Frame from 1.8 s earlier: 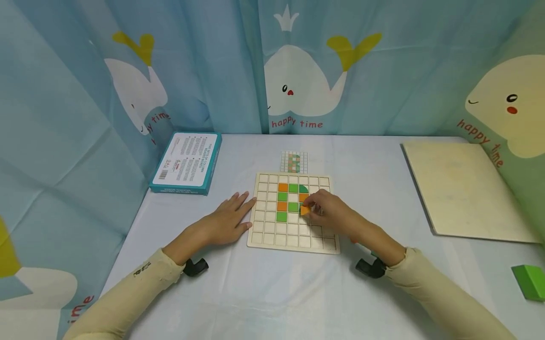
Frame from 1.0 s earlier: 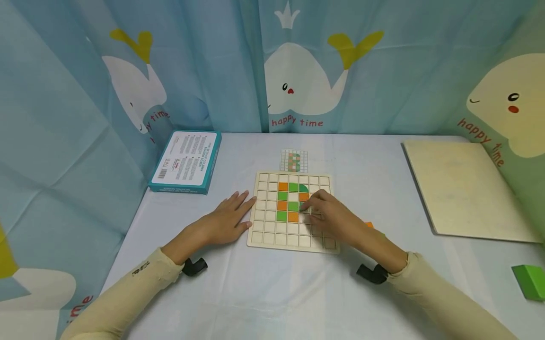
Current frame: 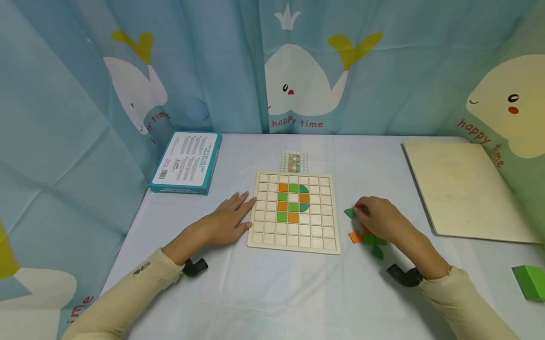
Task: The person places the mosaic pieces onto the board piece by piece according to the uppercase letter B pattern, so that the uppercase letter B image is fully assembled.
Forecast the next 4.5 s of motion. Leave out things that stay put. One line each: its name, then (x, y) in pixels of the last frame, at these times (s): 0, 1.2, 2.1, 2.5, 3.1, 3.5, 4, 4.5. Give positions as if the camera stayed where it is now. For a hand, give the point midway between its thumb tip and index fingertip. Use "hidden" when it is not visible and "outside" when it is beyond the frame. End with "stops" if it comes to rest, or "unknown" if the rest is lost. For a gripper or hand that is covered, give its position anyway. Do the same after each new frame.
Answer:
teal quarter-circle tile: (349, 212) (346, 210) (303, 218) stops
orange square tile: (367, 230) (367, 230) (367, 230) (367, 230) (367, 230) (366, 226) (363, 219) (349, 210)
right hand: (364, 212) (356, 213) (314, 221) (315, 224) (358, 210) (378, 229) (374, 223) (361, 212)

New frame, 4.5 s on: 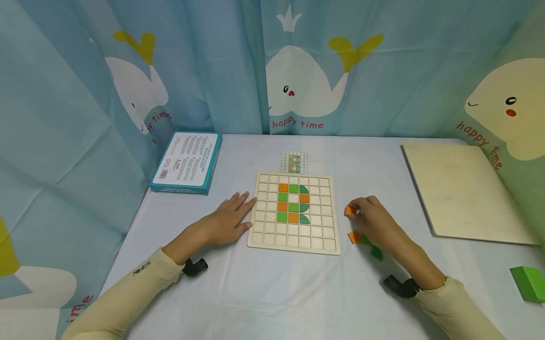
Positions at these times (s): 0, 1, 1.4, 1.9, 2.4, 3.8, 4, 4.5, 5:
orange square tile: (349, 211) (281, 228) stops
green square tile: (380, 240) (380, 240) (380, 240) (380, 239) (379, 239) (311, 226) (306, 229) stops
right hand: (361, 213) (293, 232) (307, 230) (380, 235) (391, 240) (322, 227) (317, 234) (342, 223) (373, 238)

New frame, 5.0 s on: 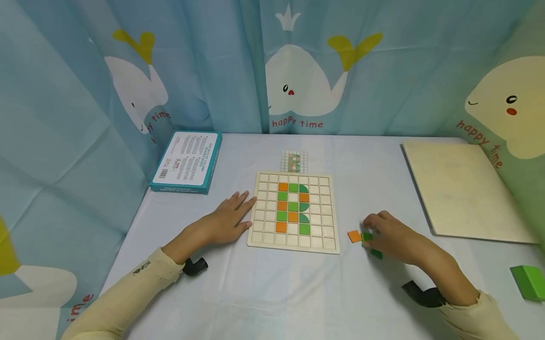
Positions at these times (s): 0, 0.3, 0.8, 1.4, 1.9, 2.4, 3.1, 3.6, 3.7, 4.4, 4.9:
green square tile: (367, 238) (368, 229) (349, 215) (283, 235) (280, 239) stops
orange square tile: (354, 236) (354, 236) (354, 236) (354, 236) (354, 236) (352, 232) (350, 228) (343, 218) (335, 219) (293, 240) (292, 240)
right hand: (372, 237) (378, 234) (359, 218) (296, 239) (293, 245) (335, 232) (361, 230) (354, 221) (347, 221) (305, 244) (306, 245)

